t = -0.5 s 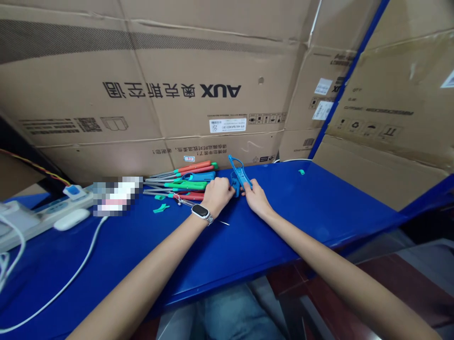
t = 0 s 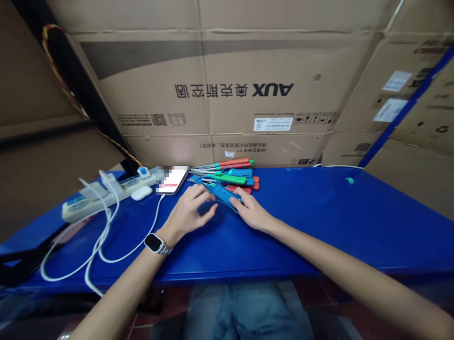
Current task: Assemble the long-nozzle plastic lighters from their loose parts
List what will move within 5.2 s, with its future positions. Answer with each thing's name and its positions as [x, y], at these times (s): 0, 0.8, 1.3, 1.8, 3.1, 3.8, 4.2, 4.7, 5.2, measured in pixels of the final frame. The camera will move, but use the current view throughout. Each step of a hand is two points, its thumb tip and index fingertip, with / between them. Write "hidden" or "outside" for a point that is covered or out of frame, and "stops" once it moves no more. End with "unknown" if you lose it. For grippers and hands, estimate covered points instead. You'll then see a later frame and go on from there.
blue plastic lighter shell half: [226, 196] [225, 209] stops
blue long-nozzle lighter body: [240, 173] [234, 175] [233, 183] [230, 185] [230, 181] [227, 182] [228, 180] [229, 182] [235, 182]
left hand: [217, 205]/[215, 206] [220, 183]/[223, 182] [222, 185]/[226, 185] [218, 187]/[223, 184] [204, 184]/[206, 183] [206, 180]/[206, 180] [208, 184]/[209, 184] [208, 182]/[211, 180] [205, 186]/[210, 181]
right hand: [230, 197]/[233, 201] [241, 180]/[242, 186] [237, 187]/[235, 180] [238, 190]/[239, 189] [239, 186]/[240, 188] [226, 184]/[228, 179] [233, 182]/[234, 180] [234, 184]/[233, 183] [227, 203]/[228, 198]

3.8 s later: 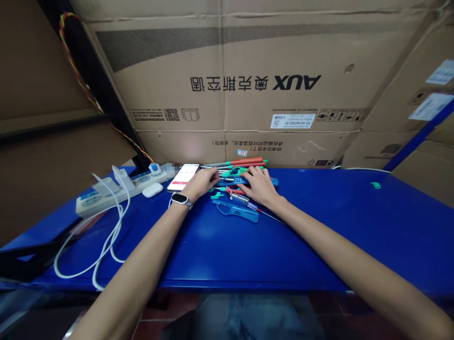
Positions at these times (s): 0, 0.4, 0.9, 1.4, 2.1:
blue long-nozzle lighter body: [240, 181] [241, 180] [242, 182] [251, 183] [251, 183]
lighter fuel tank with thin white tube: [247, 202] [247, 202] [247, 202] [241, 199] [235, 192]
left hand: [218, 179]/[217, 179] [218, 183]/[220, 183] [221, 181]/[224, 179] [218, 185]/[223, 180] [230, 195]/[231, 190]
right hand: [238, 183]/[240, 178] [245, 182]/[246, 179] [247, 184]/[246, 183] [240, 204]/[241, 199] [238, 196]/[236, 186]

